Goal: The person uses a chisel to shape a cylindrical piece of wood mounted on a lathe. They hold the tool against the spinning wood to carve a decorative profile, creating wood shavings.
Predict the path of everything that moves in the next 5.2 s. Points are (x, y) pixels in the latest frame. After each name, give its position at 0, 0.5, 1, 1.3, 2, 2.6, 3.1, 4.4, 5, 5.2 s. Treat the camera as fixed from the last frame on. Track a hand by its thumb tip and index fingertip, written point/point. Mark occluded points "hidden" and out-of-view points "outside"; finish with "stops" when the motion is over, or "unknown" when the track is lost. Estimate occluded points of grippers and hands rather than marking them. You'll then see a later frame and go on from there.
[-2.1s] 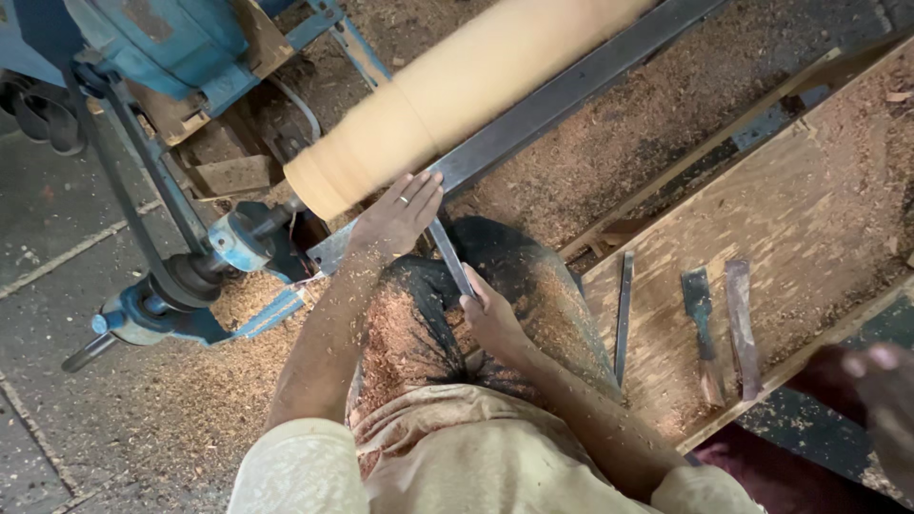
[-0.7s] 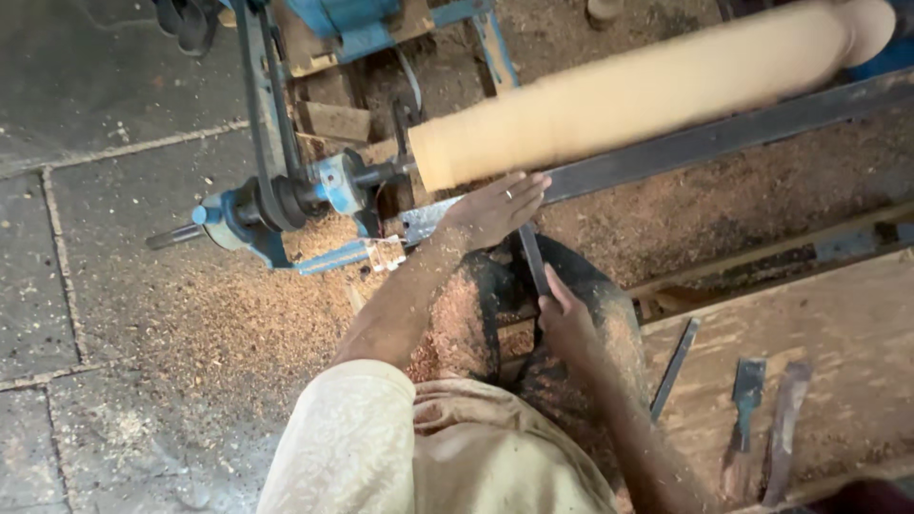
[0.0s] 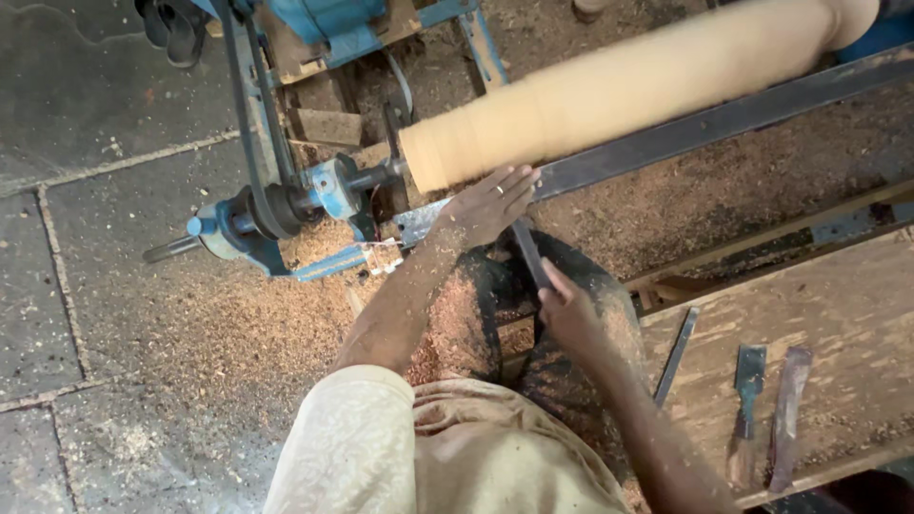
long flat steel chisel: (528, 253) (532, 258) (541, 251) (548, 247) (536, 258) (544, 254) (553, 249) (542, 257) stops
left hand: (506, 215)/(532, 188) (526, 218)/(545, 192) (519, 212)/(543, 185) (524, 217)/(538, 183) (531, 212)/(559, 190) (529, 218)/(551, 186) stops
right hand: (548, 298)/(549, 268) (533, 307)/(540, 277) (559, 297)/(560, 263) (567, 285)/(561, 248) (533, 307)/(545, 276) (555, 297)/(559, 262) (573, 290)/(574, 259) (550, 296)/(554, 263) (561, 304)/(564, 273) (537, 292)/(543, 266)

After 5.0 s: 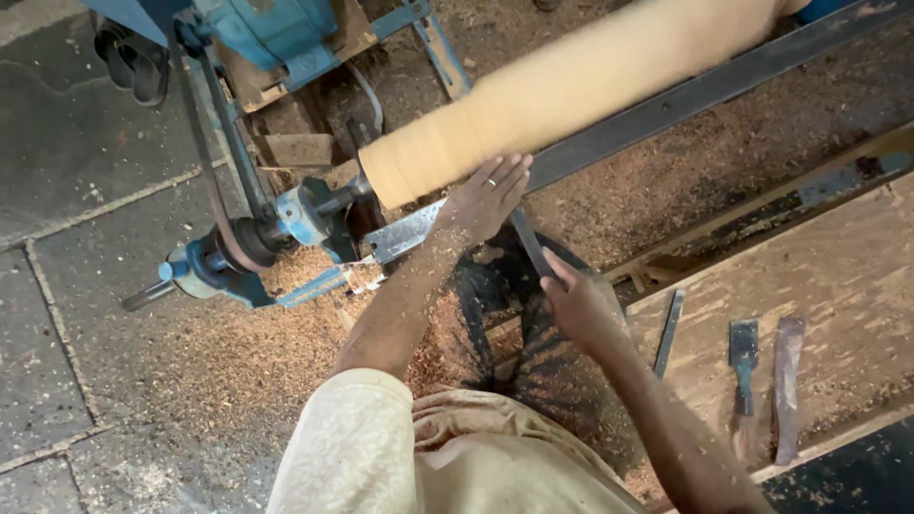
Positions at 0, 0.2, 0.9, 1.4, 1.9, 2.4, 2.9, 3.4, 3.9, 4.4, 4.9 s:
left hand: (509, 202)/(524, 168) (510, 205)/(526, 171) (510, 205)/(530, 173) (499, 234)/(521, 180) (507, 204)/(532, 173) (511, 205)/(531, 173) (506, 204)/(525, 172) (508, 205)/(534, 177) (511, 196)/(543, 163) (508, 202)/(528, 169) (506, 201)/(527, 172)
right hand: (553, 291)/(554, 259) (529, 281)/(533, 254) (535, 281)/(540, 252) (538, 274)/(540, 241) (524, 281)/(533, 250) (525, 279)/(532, 248) (550, 277)/(553, 242) (521, 285)/(528, 252) (524, 281)/(535, 250) (523, 279)/(529, 246) (535, 282)/(541, 249)

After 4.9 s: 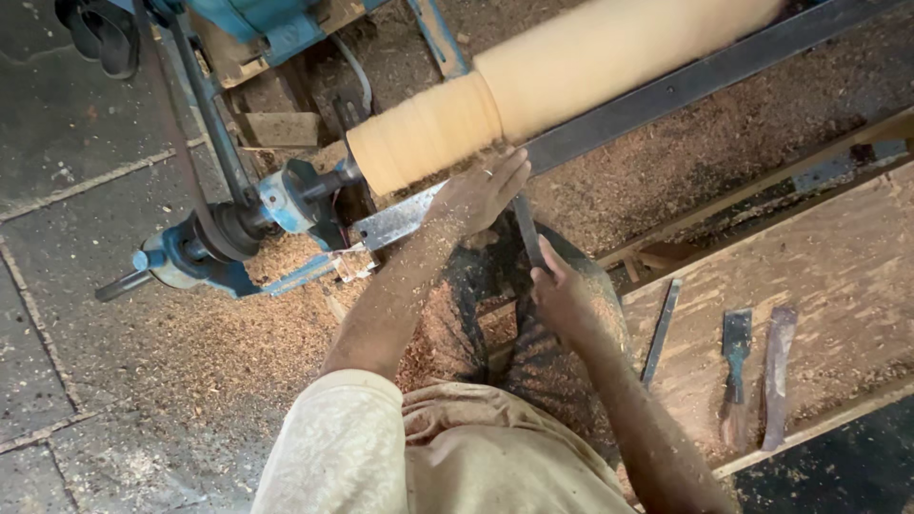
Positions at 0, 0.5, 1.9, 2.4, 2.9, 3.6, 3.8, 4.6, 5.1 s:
long flat steel chisel: (526, 230) (523, 227) (525, 243) (524, 217) (534, 217) (523, 225) (518, 224) (534, 217) (507, 222)
left hand: (504, 192)/(527, 162) (506, 192)/(526, 156) (492, 231)/(514, 197) (494, 202)/(516, 161) (500, 199)/(506, 166) (502, 199)/(510, 166) (498, 197)/(510, 163) (496, 192)/(503, 159) (490, 186)/(501, 155)
right hand: (534, 276)/(541, 242) (524, 269)/(526, 236) (533, 282)/(526, 297) (536, 263)/(538, 232) (560, 252)/(552, 222) (534, 266)/(535, 237) (526, 265)/(525, 236) (554, 249)/(550, 222) (510, 261)/(513, 233)

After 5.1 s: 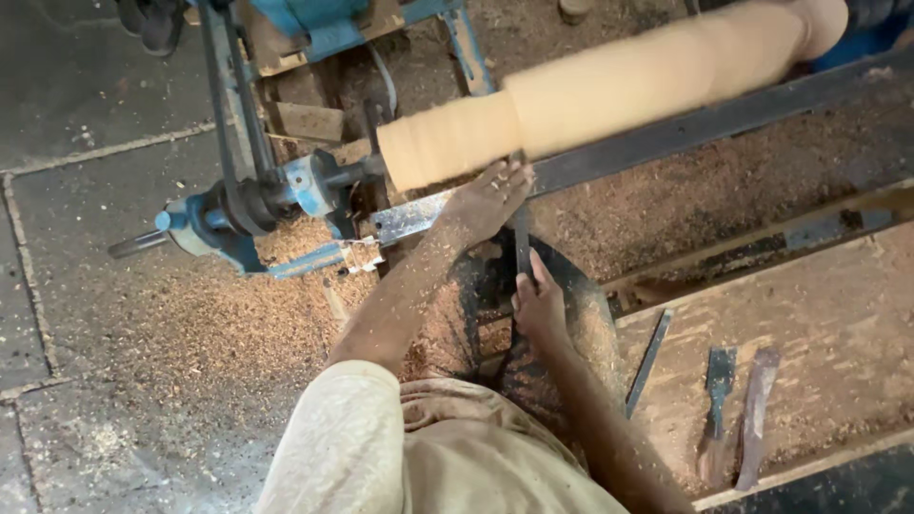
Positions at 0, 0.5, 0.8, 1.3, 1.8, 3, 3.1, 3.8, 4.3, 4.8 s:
left hand: (510, 203)/(526, 175) (493, 215)/(511, 184) (503, 213)/(517, 183) (497, 215)/(516, 183) (501, 206)/(518, 179) (490, 219)/(512, 182) (489, 219)/(513, 183) (472, 219)/(494, 187) stops
right hand: (519, 277)/(526, 251) (554, 275)/(551, 247) (533, 281)/(533, 255) (520, 282)/(525, 253) (541, 279)/(543, 254) (533, 281)/(535, 253) (524, 280)/(527, 252) (527, 279)/(530, 250) (518, 284)/(517, 257) (512, 283)/(515, 256)

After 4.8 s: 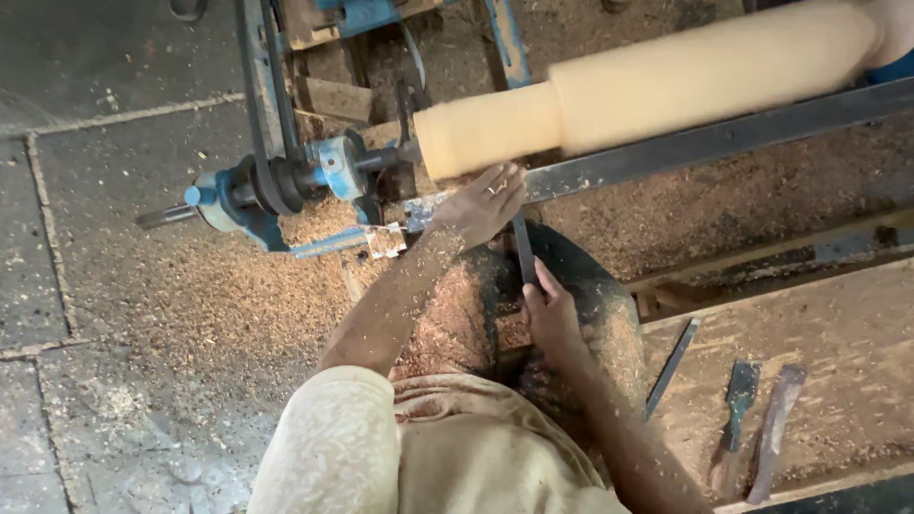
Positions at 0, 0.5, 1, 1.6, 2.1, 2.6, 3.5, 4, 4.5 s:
long flat steel chisel: (523, 248) (545, 240) (528, 250) (515, 254) (525, 251) (534, 244) (497, 254) stops
left hand: (488, 221)/(517, 191) (499, 220)/(510, 185) (508, 216)/(517, 184) (505, 214)/(527, 186) (504, 215)/(523, 185) (495, 217)/(509, 189) (480, 220)/(501, 194) (479, 213)/(494, 181) (480, 215)/(498, 189)
right hand: (526, 288)/(529, 261) (568, 278)/(561, 245) (535, 287)/(535, 261) (508, 288)/(517, 262) (528, 288)/(535, 258) (549, 281)/(546, 245) (494, 293)/(502, 265) (513, 287)/(516, 256) (501, 290)/(504, 263)

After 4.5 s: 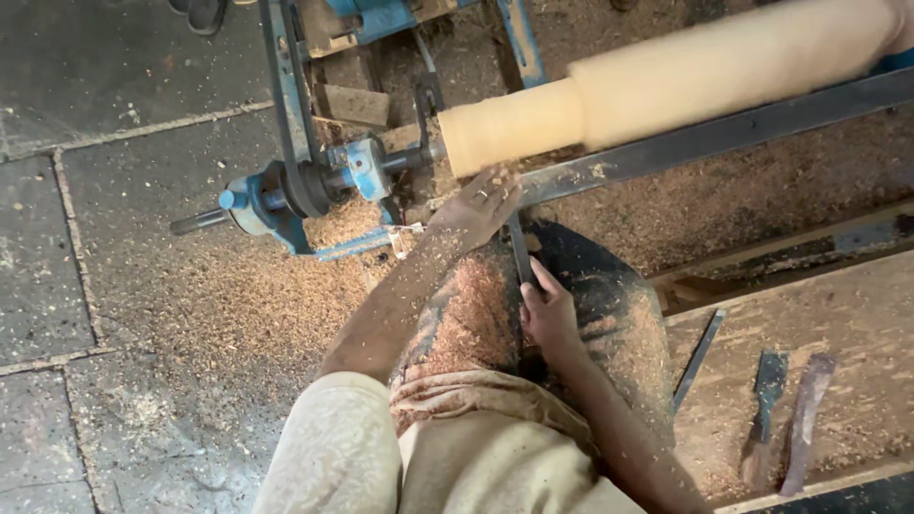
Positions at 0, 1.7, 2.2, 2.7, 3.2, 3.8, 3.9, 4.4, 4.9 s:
left hand: (499, 211)/(518, 186) (466, 176)/(501, 159) (480, 217)/(502, 192) (471, 220)/(496, 194) (490, 214)/(507, 193) (476, 216)/(495, 194) (487, 216)/(499, 195) (488, 219)/(498, 195) (490, 211)/(497, 195)
right hand: (523, 287)/(524, 260) (505, 286)/(518, 259) (519, 292)/(522, 263) (543, 283)/(543, 253) (510, 291)/(518, 263) (524, 285)/(524, 256) (528, 285)/(526, 256) (539, 282)/(534, 251) (521, 287)/(522, 259)

